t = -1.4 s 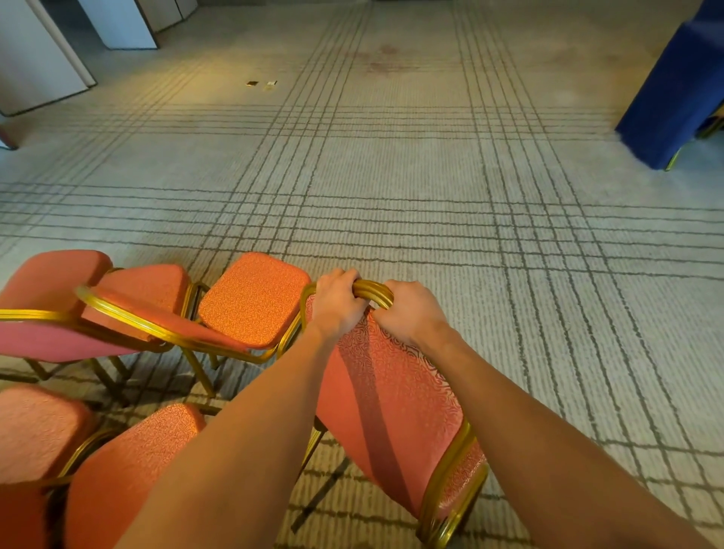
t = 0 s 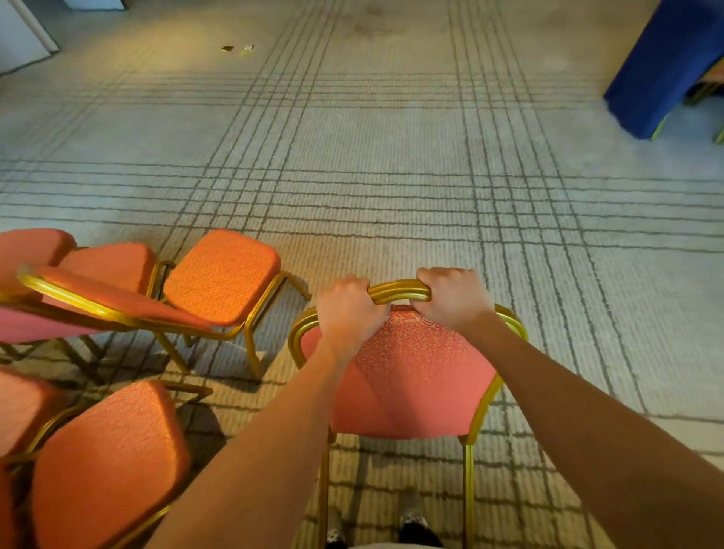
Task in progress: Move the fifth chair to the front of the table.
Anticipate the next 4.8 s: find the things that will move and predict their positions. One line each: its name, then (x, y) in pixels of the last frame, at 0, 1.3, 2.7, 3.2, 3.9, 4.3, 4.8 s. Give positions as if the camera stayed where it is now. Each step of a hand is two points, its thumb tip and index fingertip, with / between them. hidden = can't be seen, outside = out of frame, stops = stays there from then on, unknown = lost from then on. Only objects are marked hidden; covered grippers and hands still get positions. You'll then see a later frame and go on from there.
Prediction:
orange padded chair with gold frame: (407, 379) (429, 297) outside outside outside outside outside
left hand: (385, 300)/(366, 304) (416, 269)/(399, 264) outside outside outside outside outside
right hand: (409, 296)/(426, 289) (459, 276)/(477, 273) outside outside outside outside outside

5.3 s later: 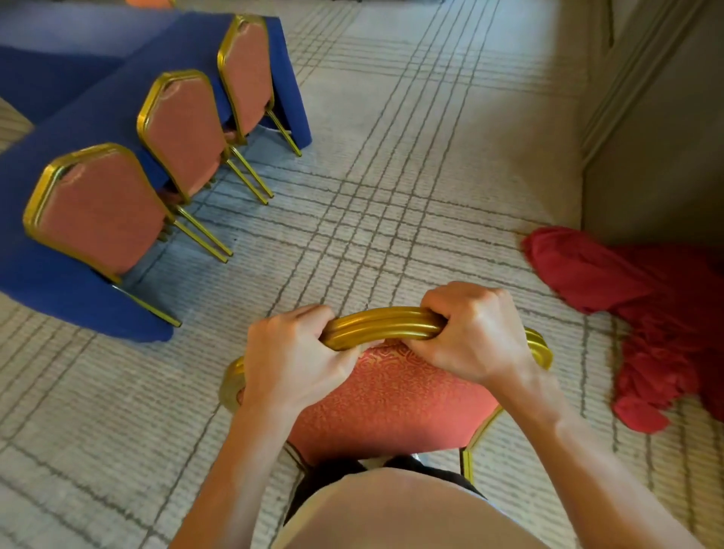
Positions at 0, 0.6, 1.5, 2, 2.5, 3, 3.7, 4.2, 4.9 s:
orange padded chair with gold frame: (387, 402) (375, 216) (393, 60) (397, 5) outside outside outside outside outside
left hand: (371, 336)/(320, 345) (364, 183)/(336, 178) (383, 36)/(370, 40) outside outside outside outside outside outside
right hand: (403, 322)/(439, 326) (390, 168)/(414, 170) (407, 35)/(423, 36) outside outside outside outside outside outside

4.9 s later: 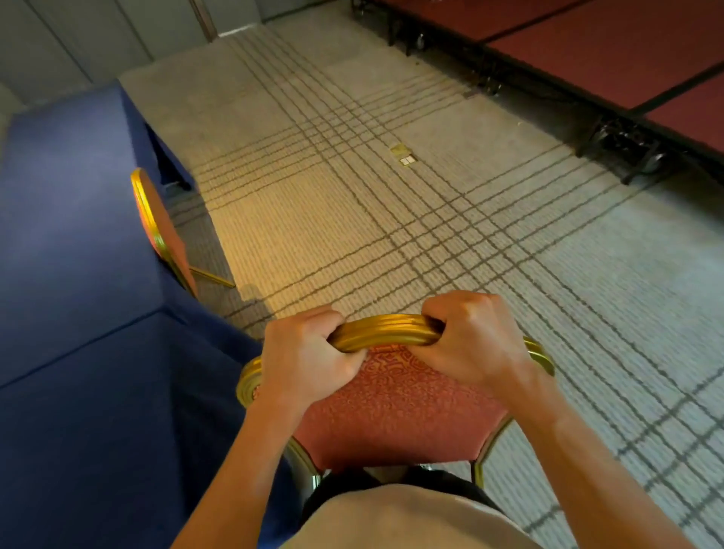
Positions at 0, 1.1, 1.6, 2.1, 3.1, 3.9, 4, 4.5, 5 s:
orange padded chair with gold frame: (394, 408) (305, 130) (284, 93) (234, 70) (176, 46) (123, 66) (118, 68) (98, 68) (93, 89)
left hand: (362, 336)/(337, 348) (288, 117)/(274, 118) (260, 84)/(253, 89) (211, 69)/(205, 73) (150, 47)/(146, 47) (105, 77)/(101, 74) (99, 78)/(96, 75) (75, 72)/(81, 75) (72, 96)/(81, 100)
right hand: (411, 330)/(444, 334) (310, 97)/(324, 91) (279, 71)/(292, 66) (225, 53)/(234, 45) (162, 37)/(168, 35) (107, 65)/(105, 56) (102, 67)/(100, 59) (83, 69)/(79, 60) (80, 89)/(77, 82)

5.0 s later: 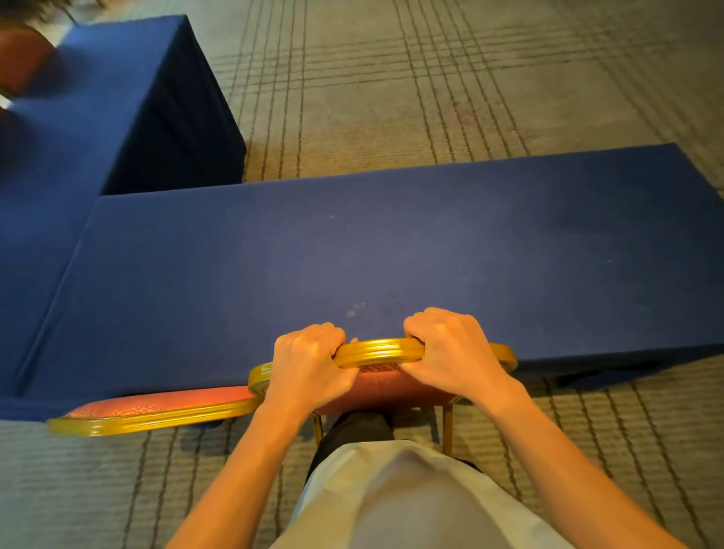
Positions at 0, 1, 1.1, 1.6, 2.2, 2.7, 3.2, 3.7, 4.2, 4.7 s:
orange padded chair with gold frame: (382, 387) (382, 394) (381, 399) (388, 432) (378, 470) (375, 480) (377, 472) (380, 464) (393, 439) (394, 402)
left hand: (352, 341)/(331, 361) (355, 359)/(340, 370) (355, 367)/(338, 377) (373, 485)/(368, 456) outside/(366, 543) outside outside (329, 541)/(340, 529) (352, 493)/(357, 472) (351, 416)/(358, 409)
right hand: (405, 352)/(422, 351) (391, 369)/(396, 363) (386, 375)/(388, 367) (388, 485)/(373, 447) outside/(370, 540) outside outside (399, 546)/(396, 524) (417, 496)/(412, 474) (415, 419)/(411, 410)

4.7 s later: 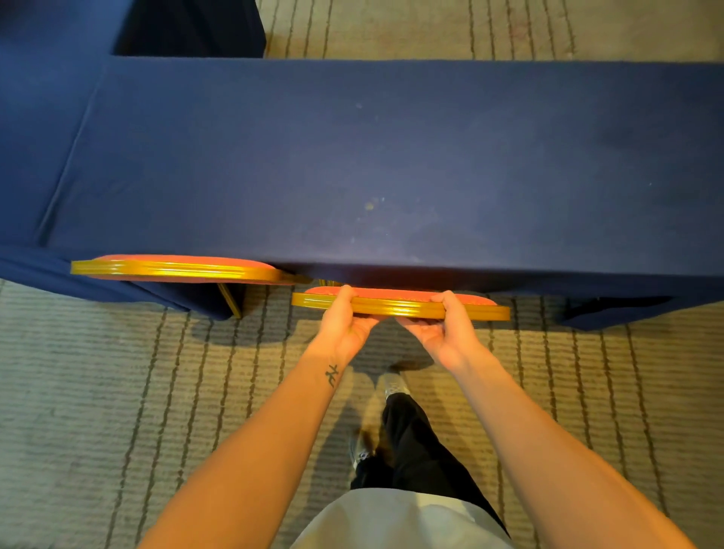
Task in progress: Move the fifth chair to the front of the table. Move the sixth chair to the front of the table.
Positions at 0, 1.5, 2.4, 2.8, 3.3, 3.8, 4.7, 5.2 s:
orange padded chair with gold frame: (399, 303) (397, 270) (397, 270) hidden hidden hidden hidden hidden
left hand: (362, 292)/(369, 288) (272, 280)/(298, 279) outside outside outside outside outside outside
right hand: (424, 299)/(420, 295) (344, 267)/(323, 283) outside outside outside outside outside outside

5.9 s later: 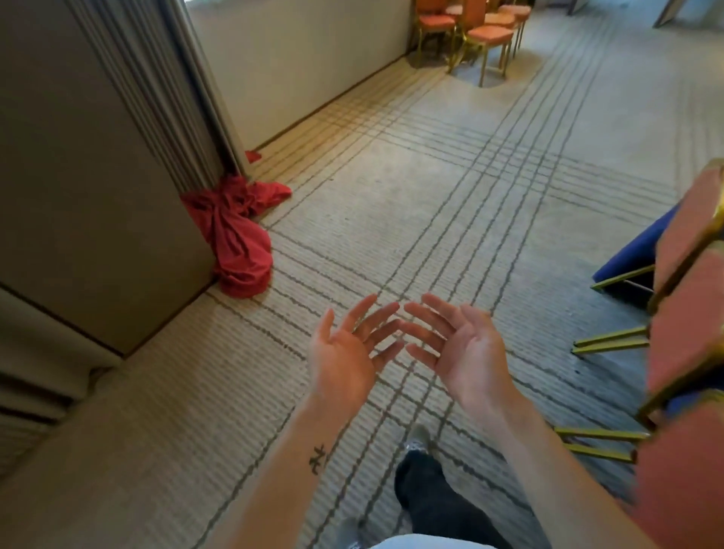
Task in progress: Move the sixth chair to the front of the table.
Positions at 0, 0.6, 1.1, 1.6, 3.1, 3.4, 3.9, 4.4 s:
left hand: (336, 310)/(377, 307) (386, 158)/(410, 164) (385, 107)/(405, 114) (385, 55)/(402, 62) outside/(411, 1) outside outside outside
right hand: (457, 304)/(420, 300) (469, 150)/(444, 155) (445, 101)/(429, 108) (430, 52)/(418, 61) outside outside outside outside

